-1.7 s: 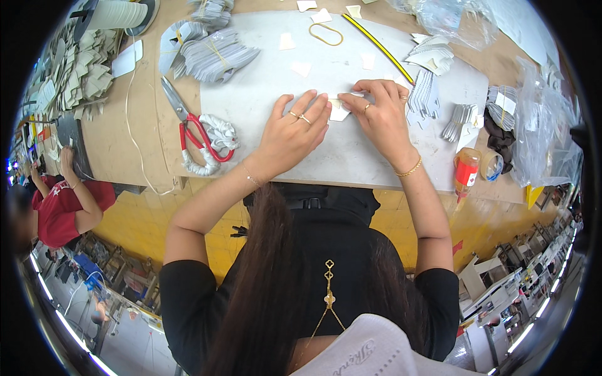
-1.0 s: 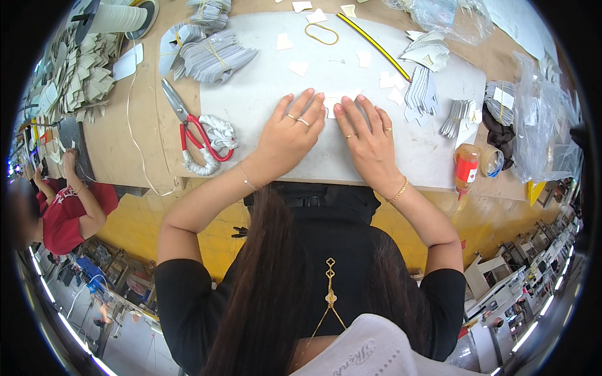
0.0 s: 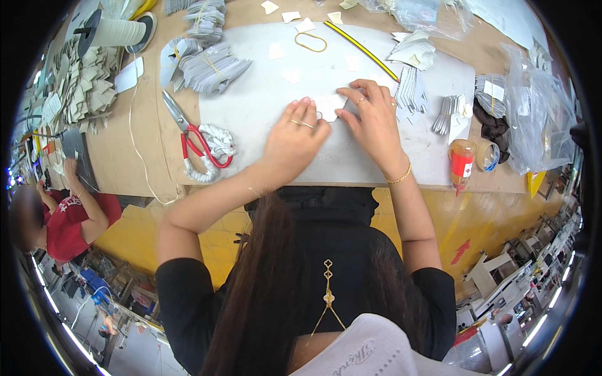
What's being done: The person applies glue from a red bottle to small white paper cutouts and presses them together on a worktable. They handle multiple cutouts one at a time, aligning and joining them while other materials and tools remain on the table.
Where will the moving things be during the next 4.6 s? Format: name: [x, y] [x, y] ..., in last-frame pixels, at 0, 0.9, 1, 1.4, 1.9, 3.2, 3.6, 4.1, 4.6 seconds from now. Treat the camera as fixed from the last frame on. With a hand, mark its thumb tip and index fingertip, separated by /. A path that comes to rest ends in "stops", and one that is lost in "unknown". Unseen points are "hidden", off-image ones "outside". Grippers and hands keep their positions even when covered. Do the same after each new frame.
white cutout with cream patch: [326, 106] [343, 142] [344, 147] [409, 86] [413, 50] stops
stack of grey-white cutouts: [411, 91] [411, 91] [411, 91] [411, 91] [411, 91] [391, 114] [397, 106] [393, 103] [426, 112]
left hand: [311, 130]/[315, 120] [334, 130]/[332, 129] [337, 133]/[334, 132] [344, 124]/[338, 99] [344, 119]/[345, 99] [387, 108]/[401, 97] [404, 105]/[413, 91] [384, 98]/[398, 91] [412, 102]/[429, 101]
right hand: [345, 111]/[345, 93] [346, 136]/[350, 133] [347, 138]/[350, 135] [416, 89]/[417, 90] [444, 93]/[451, 82] [392, 132]/[407, 125] [391, 120]/[404, 116] [386, 114]/[407, 112] [420, 116]/[428, 115]

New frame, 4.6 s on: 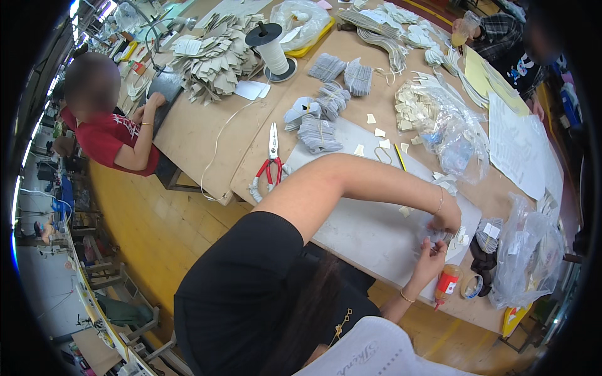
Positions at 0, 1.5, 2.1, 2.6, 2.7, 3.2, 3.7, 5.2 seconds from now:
glue bottle with red label: [447, 283] [447, 283] [447, 283] [447, 281] [448, 281] [457, 294] [410, 203] [401, 195]
stack of grey-white cutouts: [434, 239] [363, 220] [357, 219] [371, 210] [373, 209] [369, 209] [366, 207] [362, 206]
left hand: [426, 227]/[439, 231] [367, 231]/[370, 213] [356, 227]/[362, 215] [363, 217]/[367, 202] [360, 216]/[364, 197] [352, 222]/[357, 204] [356, 220]/[360, 206] [358, 222]/[362, 207]
right hand: [428, 239]/[434, 241] [383, 230]/[390, 209] [372, 233]/[392, 213] [447, 272]/[475, 278] [440, 276]/[466, 281] [455, 279]/[466, 284] [407, 200]/[420, 189] [393, 189]/[406, 183]

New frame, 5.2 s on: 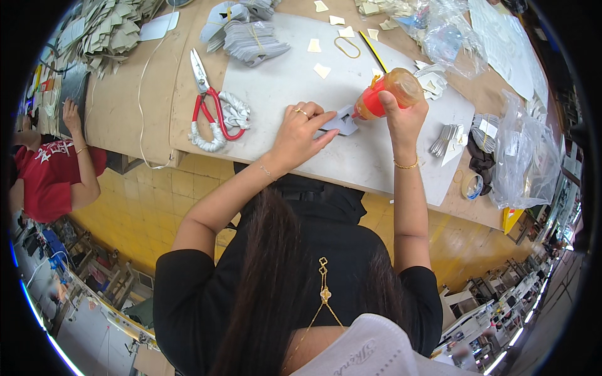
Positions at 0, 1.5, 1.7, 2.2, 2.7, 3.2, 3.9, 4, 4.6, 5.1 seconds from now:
glue bottle with red label: [386, 95] [386, 97] [379, 98] [402, 99] [383, 100] [387, 126] [401, 111] [399, 101] [371, 92] [423, 113]
right hand: [373, 89]/[387, 78] [370, 92]/[388, 78] [362, 95]/[382, 81] [411, 93]/[404, 81] [370, 96]/[384, 83] [386, 133]/[396, 110] [414, 120]/[411, 96] [409, 100]/[409, 83] [366, 86]/[374, 73] [458, 107]/[428, 91]

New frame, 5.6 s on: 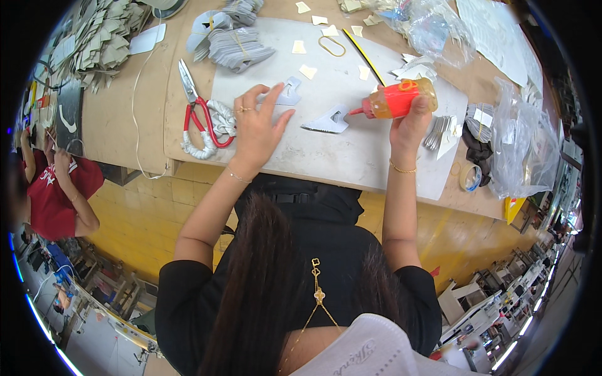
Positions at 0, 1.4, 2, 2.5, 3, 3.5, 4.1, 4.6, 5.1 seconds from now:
glue bottle with red label: [399, 100] [365, 86] [384, 92] [369, 101] [373, 136] [405, 119] [437, 136] [438, 137] [427, 146]
stack of grey-white cutouts: [327, 123] [331, 123] [331, 122] [330, 121] [328, 117] [327, 121] [342, 120] stops
grey-white cutout with hole: hidden hidden hidden hidden hidden hidden [333, 117] [332, 126] [341, 138]
left hand: [290, 114]/[284, 90] [319, 146]/[327, 130] [319, 145]/[328, 130] [319, 145]/[327, 130] [319, 145]/[329, 130] [321, 142]/[326, 124] [321, 132]/[322, 122] [314, 117]/[313, 117] [321, 128]/[316, 127]
right hand: [424, 99]/[406, 79] [347, 87]/[362, 71] [388, 86]/[390, 72] [357, 100]/[369, 84] [367, 154]/[385, 118] [432, 146]/[417, 103] [470, 163]/[446, 118] [468, 186]/[448, 102] [455, 220]/[441, 110]

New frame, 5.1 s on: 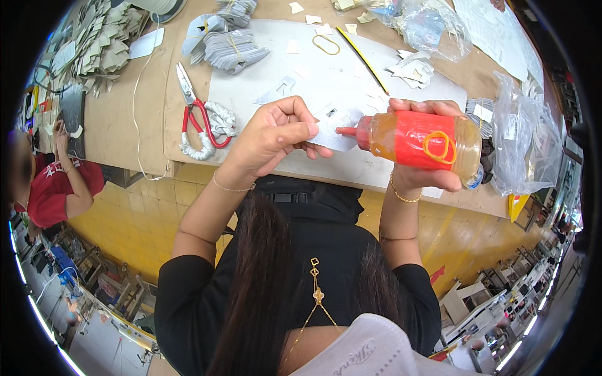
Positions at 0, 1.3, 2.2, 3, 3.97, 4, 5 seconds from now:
glue bottle with red label: [420, 140] [447, 131] [373, 94] [370, 86] [377, 96] [377, 96] [373, 138]
stack of grey-white cutouts: [334, 114] [334, 114] [324, 119] stops
grey-white cutout with hole: [334, 135] [257, 93] stops
left hand: [314, 125]/[309, 125] [249, 91]/[249, 86] [317, 133]/[318, 122] stops
right hand: [452, 215]/[434, 103] [486, 127]/[439, 100] [366, 93]/[378, 78] [357, 85]/[371, 69] [377, 90]/[385, 77] [375, 90]/[383, 77] [374, 157]/[387, 121]

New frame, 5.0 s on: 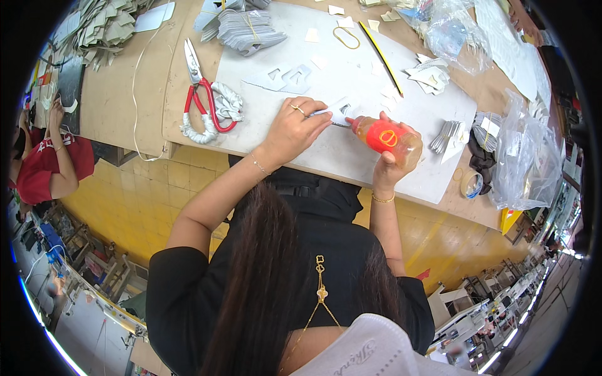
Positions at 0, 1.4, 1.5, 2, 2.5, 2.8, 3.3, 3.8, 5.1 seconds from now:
glue bottle with red label: [385, 138] [386, 95] [383, 97] [437, 121] [438, 126] [434, 125] [433, 124] [392, 91] [380, 84]
grey-white cutout with hole: hidden hidden hidden [343, 108] [277, 98] [283, 106] [277, 103] stops
left hand: [326, 125]/[329, 117] [329, 121]/[329, 109] [329, 121]/[329, 109] [333, 121]/[333, 116] [269, 97]/[268, 93] [274, 104]/[272, 102] [261, 98]/[256, 93] [327, 141]/[334, 122] [322, 142]/[334, 123]
right hand: [385, 158]/[399, 123] [378, 91]/[389, 79] [374, 94]/[385, 82] [473, 121]/[435, 97] [472, 125]/[436, 104] [469, 123]/[432, 102] [469, 127]/[433, 102] [397, 89]/[401, 73] [359, 83]/[378, 71]

